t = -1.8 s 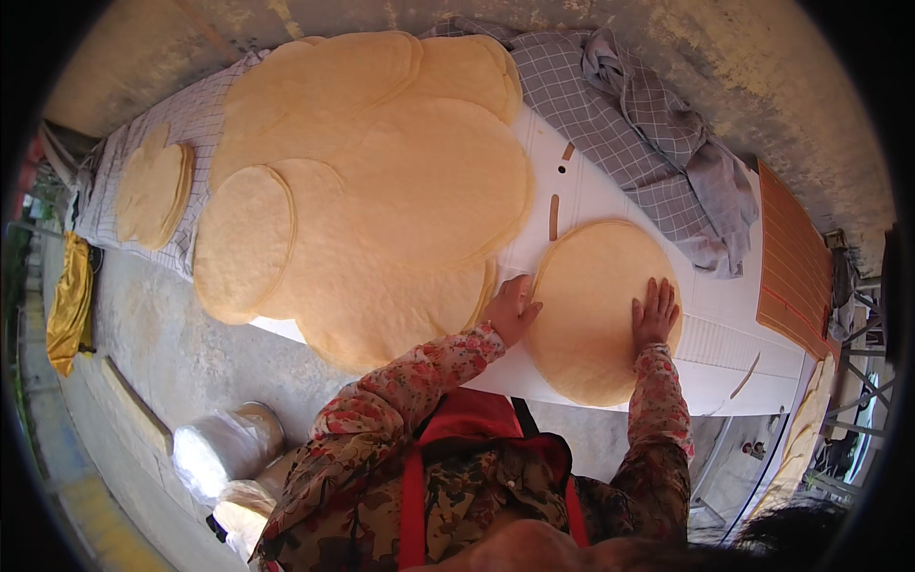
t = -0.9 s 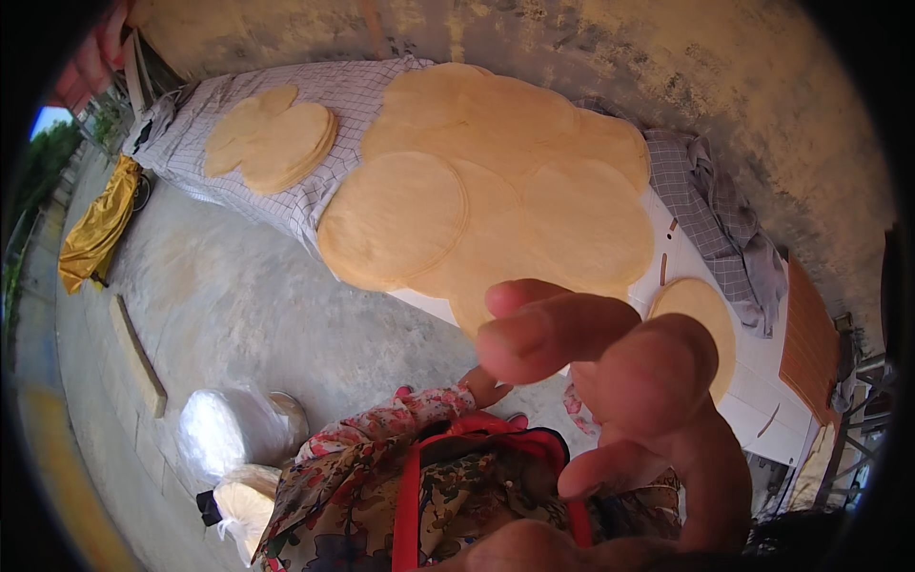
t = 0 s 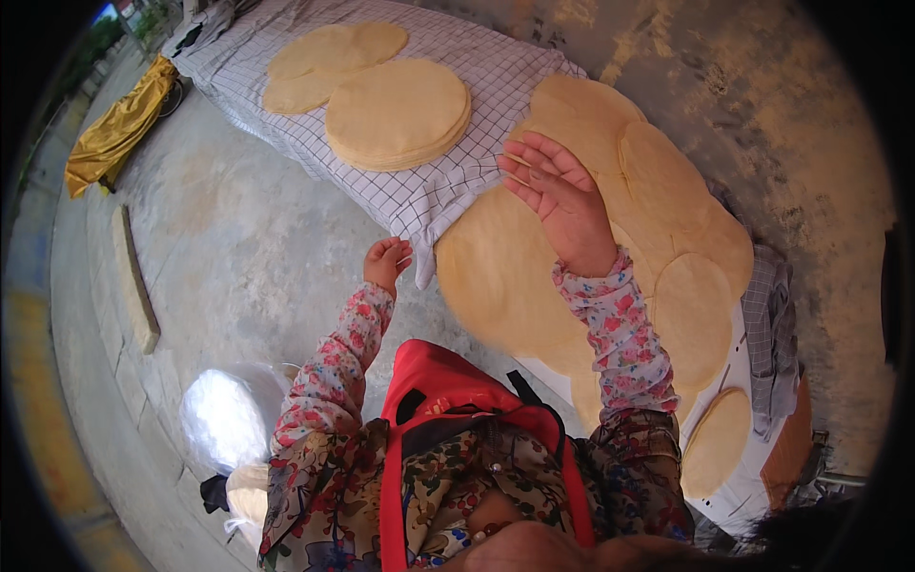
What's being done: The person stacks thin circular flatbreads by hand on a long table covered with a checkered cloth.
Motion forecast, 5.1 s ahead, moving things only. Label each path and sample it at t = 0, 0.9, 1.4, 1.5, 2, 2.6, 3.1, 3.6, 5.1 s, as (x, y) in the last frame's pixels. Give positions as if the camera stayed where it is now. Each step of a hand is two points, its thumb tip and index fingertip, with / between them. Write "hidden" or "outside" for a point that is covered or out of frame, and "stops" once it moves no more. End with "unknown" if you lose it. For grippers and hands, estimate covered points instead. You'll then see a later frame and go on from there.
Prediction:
thick stack of round flatbreads: (399, 112) (401, 116) (398, 117) (400, 116) (405, 123) (408, 140) (407, 140) (405, 140) (400, 136)
left hand: (400, 244)/(400, 240) (377, 175)/(386, 182) (374, 173)/(384, 181) (366, 176)/(382, 185) (317, 134)/(350, 136) (341, 110)/(349, 119) (345, 110)/(352, 118) (339, 105)/(350, 113) (333, 100)/(342, 104)
right hand: (540, 170)/(529, 140) (450, 158)/(445, 170) (439, 148)/(438, 159) (438, 141)/(436, 149) (454, 147)/(451, 147) (466, 150)/(469, 160) (465, 143)/(463, 155) (454, 147)/(482, 155) (449, 134)/(453, 134)

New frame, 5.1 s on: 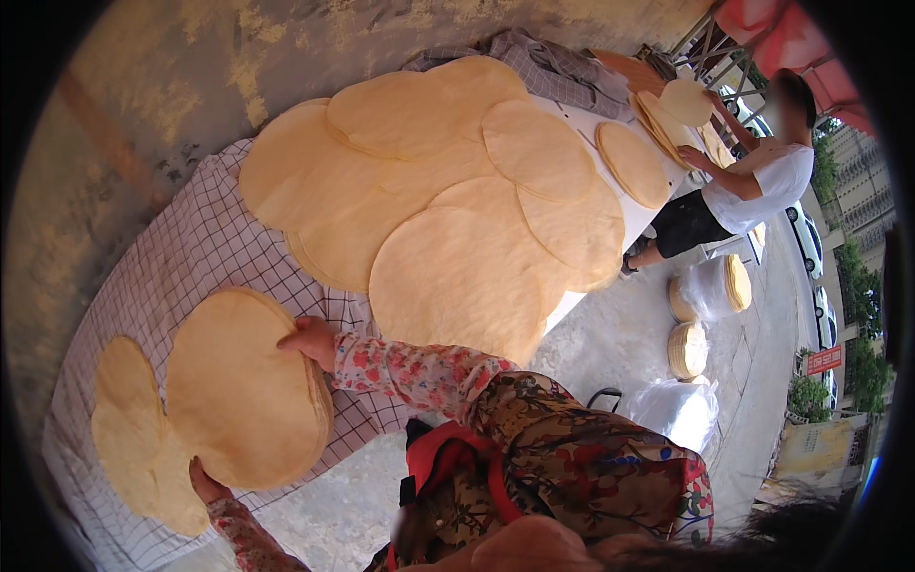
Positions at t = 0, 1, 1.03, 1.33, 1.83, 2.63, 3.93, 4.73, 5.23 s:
thick stack of round flatbreads: (246, 388) (569, 208) (568, 204) (548, 201) (555, 210) (533, 209) stops
left hand: (195, 457)/(199, 446) (534, 194)/(528, 185) (535, 189)/(529, 180) (508, 194)/(501, 187) (562, 174)/(552, 163) (594, 164)/(589, 165) (558, 243)/(537, 245) (565, 263)/(547, 274) (561, 260)/(551, 262)
right hand: (284, 346)/(281, 339) (665, 213)/(656, 207) (663, 208)/(655, 202) (626, 195)/(617, 192) (620, 205)/(607, 205) (657, 204)/(662, 194) (619, 206)/(610, 202) (631, 248)/(625, 242) (630, 251)/(623, 252)

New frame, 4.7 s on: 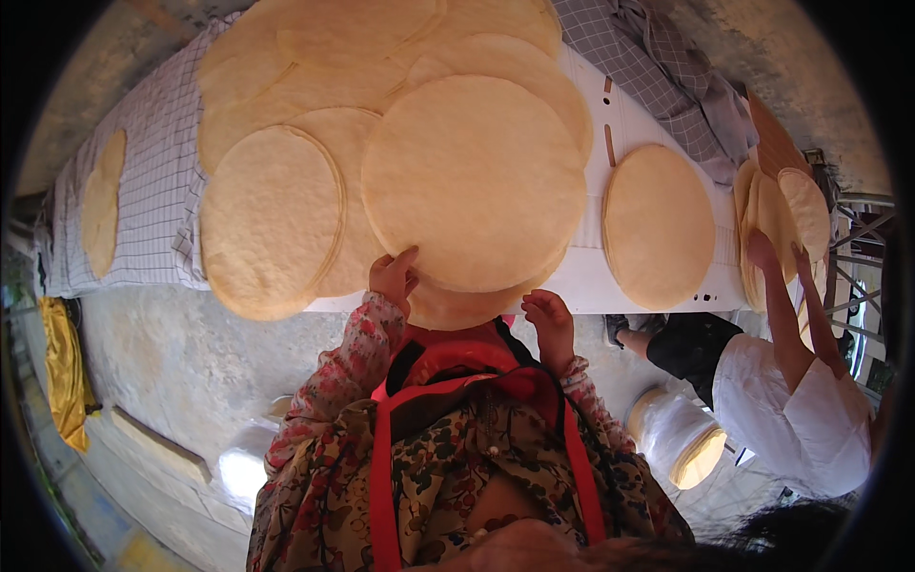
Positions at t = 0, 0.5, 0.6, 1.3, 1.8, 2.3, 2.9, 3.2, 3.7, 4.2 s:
thick stack of round flatbreads: (473, 183) (471, 181) (471, 181) (471, 174) (475, 171) (478, 183) (497, 189) (488, 187) (632, 203) (681, 222)
left hand: (413, 251)/(403, 250) (403, 243)/(407, 240) (403, 244)/(403, 241) (397, 223)/(405, 224) (350, 225)/(395, 212) (334, 165)/(380, 169) (415, 111)/(436, 126) (408, 126)/(419, 125) (573, 141)/(575, 142) (647, 208)/(646, 197)
right hand: (529, 306)/(532, 293) (520, 306)/(515, 300) (521, 305)/(515, 301) (544, 279)/(514, 275) (564, 239)/(548, 224) (561, 249)/(538, 235) (565, 255)/(548, 242) (561, 255)/(551, 238) (699, 271)/(689, 252) (744, 255)/(734, 242)

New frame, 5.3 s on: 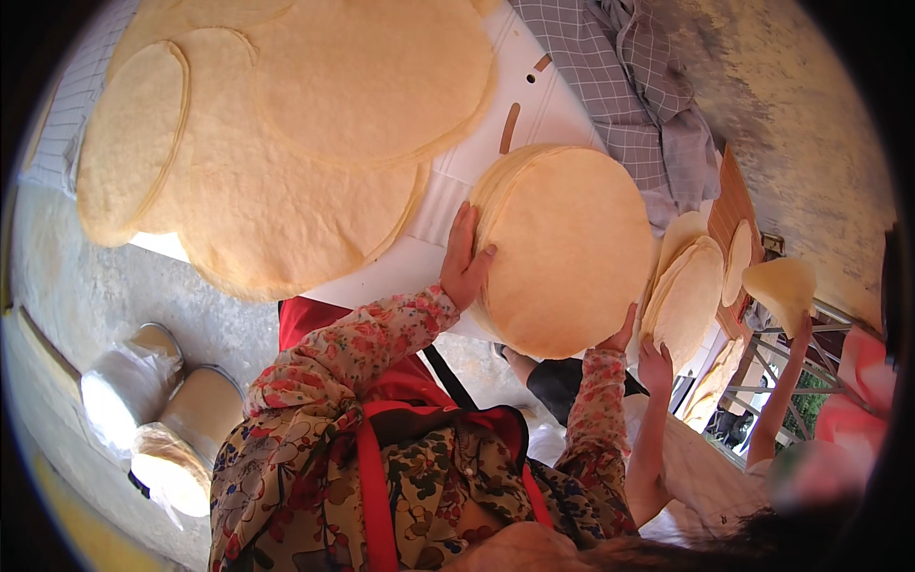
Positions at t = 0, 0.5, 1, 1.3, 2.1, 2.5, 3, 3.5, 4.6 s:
thick stack of round flatbreads: (563, 252) (561, 249) (553, 254) (558, 250) (555, 216) (577, 228) stops
left hand: (491, 248)/(471, 207) (482, 232)/(473, 202) (536, 173)/(536, 144) (520, 154)/(514, 126) (484, 166)/(478, 157) (482, 164)/(468, 149) (459, 211)/(455, 185) (162, 275)/(165, 264) (88, 154)/(90, 151)
right hand: (635, 305)/(616, 285) (626, 309)/(610, 286) (617, 316)/(612, 296) (620, 315)/(615, 296) (636, 320)/(626, 298) (609, 296)/(616, 292) (551, 286)/(577, 271) (276, 198)/(287, 153) (203, 115)/(218, 98)

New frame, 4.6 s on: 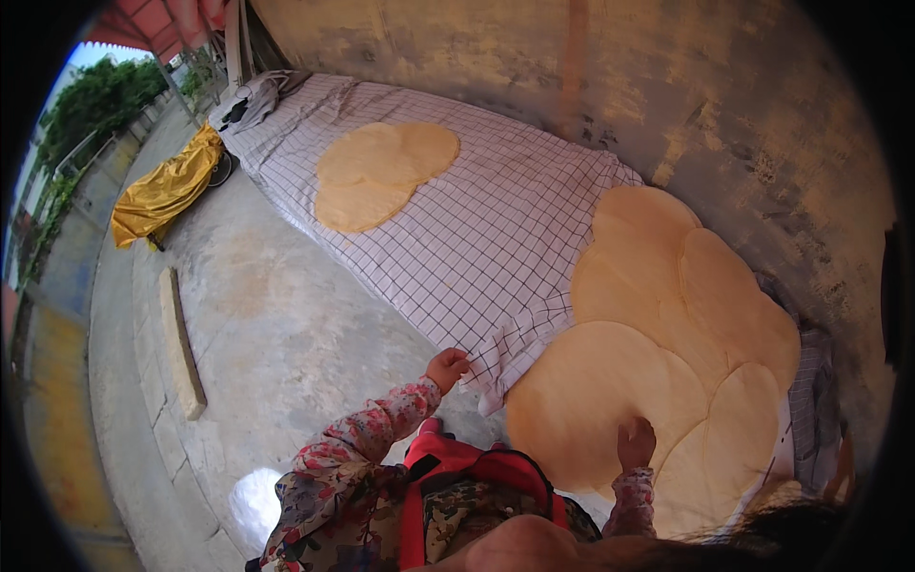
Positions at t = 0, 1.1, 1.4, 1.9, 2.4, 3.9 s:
thin batch of round flatbreads: (417, 150) (417, 150) (419, 158) (410, 159) (467, 160) (462, 210)
left hand: (464, 359)/(464, 356) (365, 190)/(368, 192) (368, 192)/(373, 195) (373, 194)/(379, 199) (401, 197)/(404, 202) (324, 186)/(327, 188)
right hand: (621, 428)/(634, 419) (437, 195)/(442, 198) (439, 187)/(439, 191) (437, 168)/(441, 167) (470, 201)/(487, 191) (407, 167)/(420, 173)

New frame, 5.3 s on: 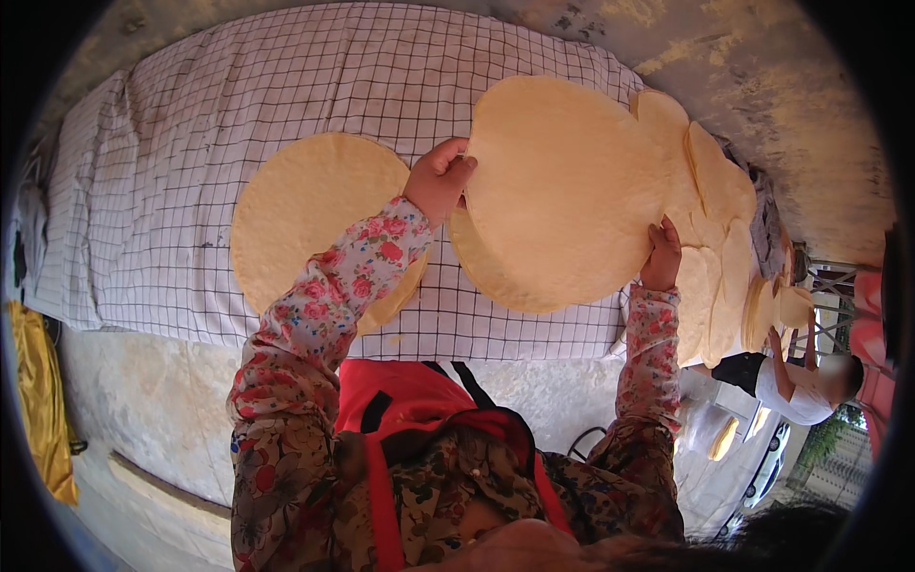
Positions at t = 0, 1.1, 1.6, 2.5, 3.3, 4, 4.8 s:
thin batch of round flatbreads: (566, 189) (532, 207) (532, 207) (532, 207) hidden hidden hidden
thin batch of round flatbreads: (317, 222) (317, 222) (320, 226) (586, 192) (535, 222) (559, 230) (669, 251)
left hand: (471, 161)/(480, 153) (278, 276)/(260, 262) (257, 291)/(261, 291) (496, 135)/(499, 147) (460, 210)/(452, 215) (447, 199)/(445, 199) (591, 224)/(583, 209)
right hand: (651, 225)/(652, 210) (477, 193)/(481, 169) (416, 189)/(426, 191) (674, 226)/(667, 207) (614, 240)/(612, 234) (530, 275)/(554, 254) (636, 211)/(632, 196)

